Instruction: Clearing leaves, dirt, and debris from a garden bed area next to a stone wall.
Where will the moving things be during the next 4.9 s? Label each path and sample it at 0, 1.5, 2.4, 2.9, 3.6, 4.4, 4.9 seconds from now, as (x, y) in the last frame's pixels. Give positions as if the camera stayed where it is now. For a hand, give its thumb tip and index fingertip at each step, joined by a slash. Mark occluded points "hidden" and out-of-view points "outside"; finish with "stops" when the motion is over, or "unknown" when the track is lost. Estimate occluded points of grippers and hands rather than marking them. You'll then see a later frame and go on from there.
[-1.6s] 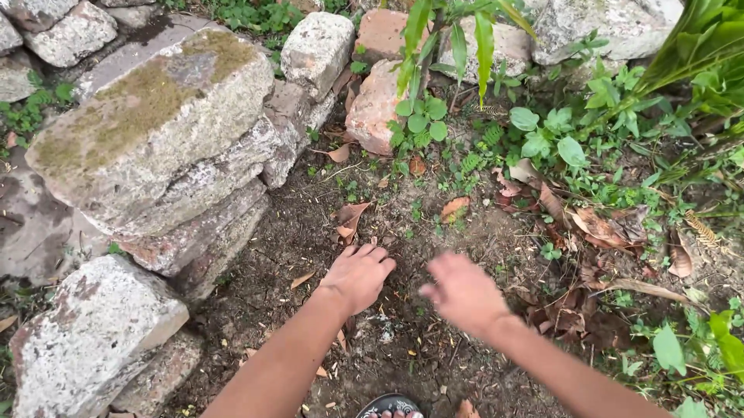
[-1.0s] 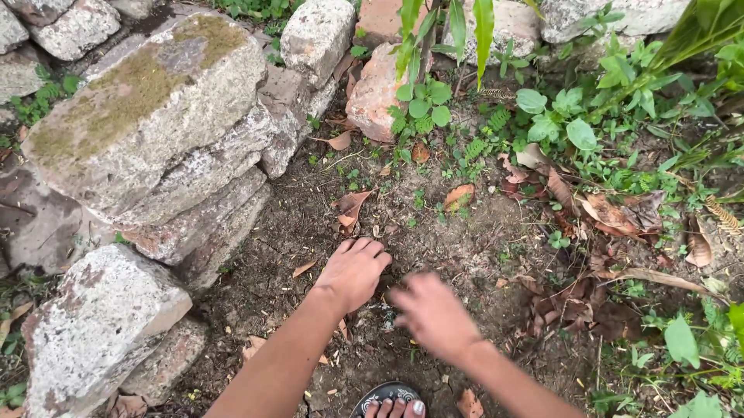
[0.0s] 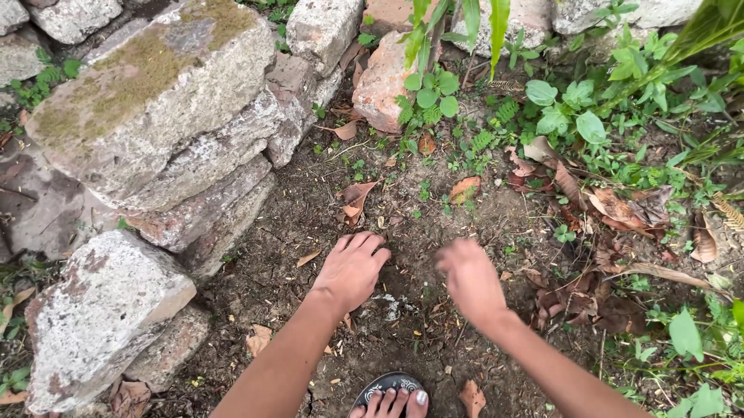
left hand: (372, 271)/(383, 256) (361, 267)/(376, 251) (366, 263)/(377, 251) (363, 260)/(375, 249) (362, 260)/(376, 248) (366, 258)/(378, 247) (369, 260)/(381, 248)
right hand: (439, 264)/(438, 257) (540, 234)/(507, 210) (434, 310)/(413, 298) (405, 301)/(407, 286) (455, 246)/(441, 242) (452, 302)/(441, 300) (431, 307)/(421, 296)

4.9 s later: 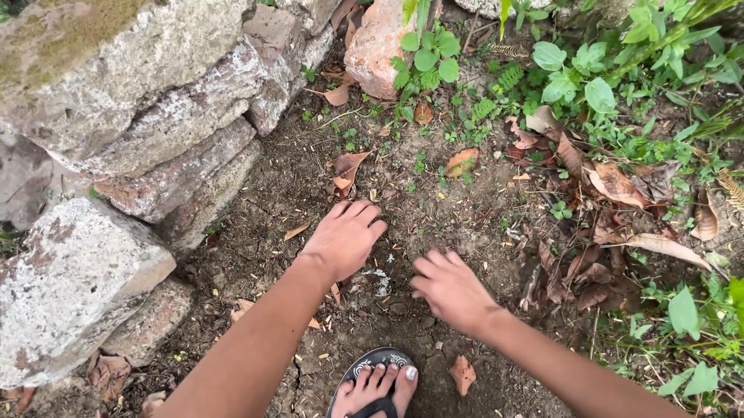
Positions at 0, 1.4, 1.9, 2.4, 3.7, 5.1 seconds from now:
clump of dark dead leaves: (584, 278) (584, 278) (612, 229) (669, 263) (669, 263) hidden
left hand: (365, 241)/(378, 230) (375, 247)/(391, 232) (372, 240)/(387, 225) (370, 231)/(380, 217) (371, 214)/(383, 188) (361, 129)/(368, 111)
right hand: (428, 292)/(418, 281) (515, 293)/(493, 291) (556, 259)/(548, 238) (441, 254)/(431, 240) (467, 184)/(466, 181) (423, 149)/(405, 143)

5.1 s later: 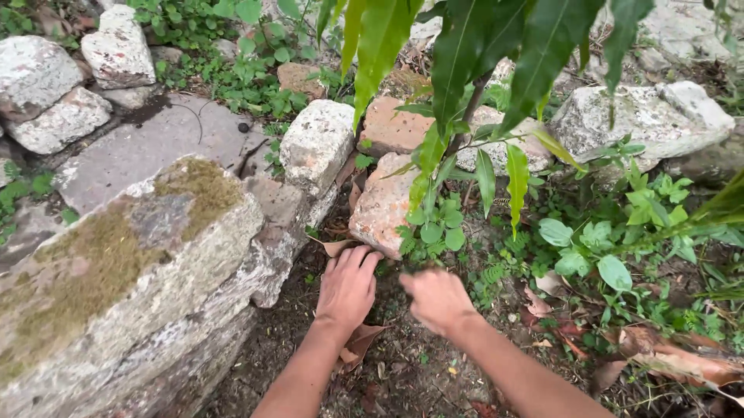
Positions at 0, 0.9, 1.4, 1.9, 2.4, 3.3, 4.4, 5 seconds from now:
small tan dry leaf with stalk: (335, 246) (335, 246) (335, 246) (335, 246) (335, 246) (335, 246) (344, 231) (345, 237)
left hand: (370, 275)/(377, 255) (334, 268)/(348, 255) (342, 281)/(354, 266) (330, 292)/(347, 279) (319, 290)/(335, 273) (327, 292)/(345, 276) (334, 255)/(351, 242) (347, 240)/(345, 238)
right hand: (436, 295)/(415, 282) (571, 316)/(585, 310) (350, 312)/(363, 313) (484, 293)/(492, 294) (337, 334)/(343, 321) (480, 325)/(476, 309) (421, 303)/(401, 284) (356, 299)/(343, 282)

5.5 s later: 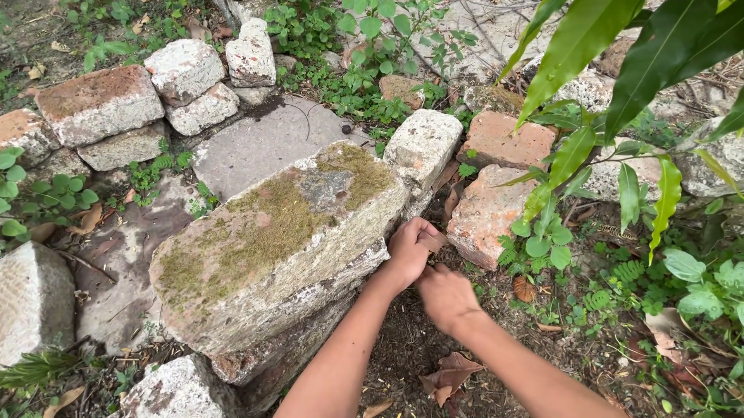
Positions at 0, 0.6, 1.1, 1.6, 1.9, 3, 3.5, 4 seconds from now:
left hand: (424, 240)/(430, 233) (426, 237)/(433, 227) (419, 238)/(429, 227) (420, 240)/(430, 226) (416, 233)/(426, 220) (455, 281)/(463, 283) unknown
right hand: (436, 294)/(432, 291) (411, 302)/(403, 292) (414, 301)/(410, 299) (414, 309)/(422, 300) (552, 307)/(560, 294) (513, 312)/(512, 301) (416, 250)/(427, 237) (445, 280)/(450, 277)

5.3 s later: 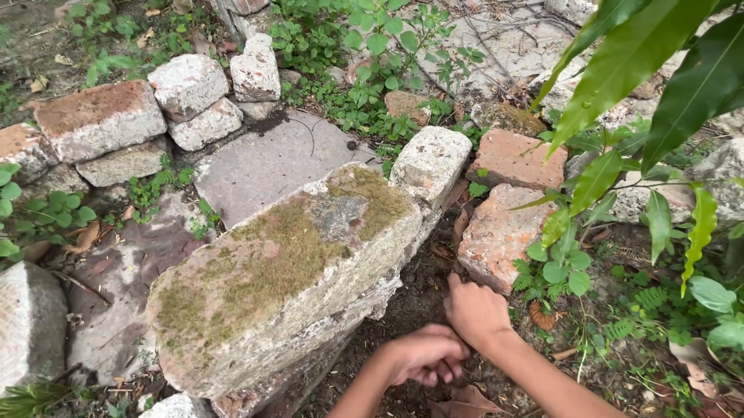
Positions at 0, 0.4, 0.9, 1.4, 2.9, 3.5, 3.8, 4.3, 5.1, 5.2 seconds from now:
round-leaved green weed: (558, 269) (558, 269) (558, 269) (558, 269) (558, 269) (553, 269) (535, 282) (561, 287) (553, 292) (544, 293)
left hand: (460, 356)/(463, 356) (430, 327)/(432, 329) (430, 318)/(433, 323) (436, 324)/(437, 329) (507, 385)/(468, 315) (459, 340)/(467, 317) (458, 344)/(467, 315) (490, 365)/(472, 314) (499, 382)/(467, 313) (499, 383)/(467, 313)
right hand: (458, 300)/(460, 284) (457, 307)/(442, 277) (485, 343)/(480, 317) (537, 340)/(543, 324) (586, 370)/(578, 338) (557, 276)/(553, 257) (536, 298)/(543, 268) (681, 356)/(680, 344) (561, 299)/(559, 289) (549, 300)/(548, 291)

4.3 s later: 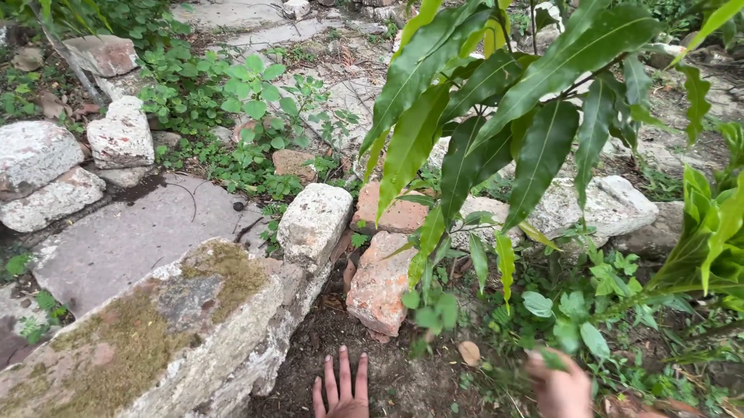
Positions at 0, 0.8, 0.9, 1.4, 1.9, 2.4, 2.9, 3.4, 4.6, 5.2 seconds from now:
round-leaved green weed: (435, 313) (428, 320) (420, 322) (599, 337) (632, 407) (632, 407) (632, 407) (632, 407) hidden hidden
crumpled brown dry leaf: hidden hidden hidden hidden hidden hidden (434, 323) (548, 359) (548, 359) (587, 374)
left hand: (379, 402)/(362, 352) (388, 417)/(357, 353) outside/(357, 353) (383, 415)/(354, 349) (382, 415)/(354, 349) (381, 417)/(354, 350) (381, 417)/(356, 350) outside/(356, 350) (381, 415)/(355, 348) (384, 407)/(358, 348)
right hand: (532, 358)/(532, 347) (434, 326)/(434, 316) (424, 328)/(425, 319) (590, 351)/(615, 329) (423, 327)/(422, 327) (599, 380)/(650, 372) (467, 335)/(460, 325) (411, 326)/(418, 299) (585, 370)/(574, 361) (538, 391)/(543, 364)

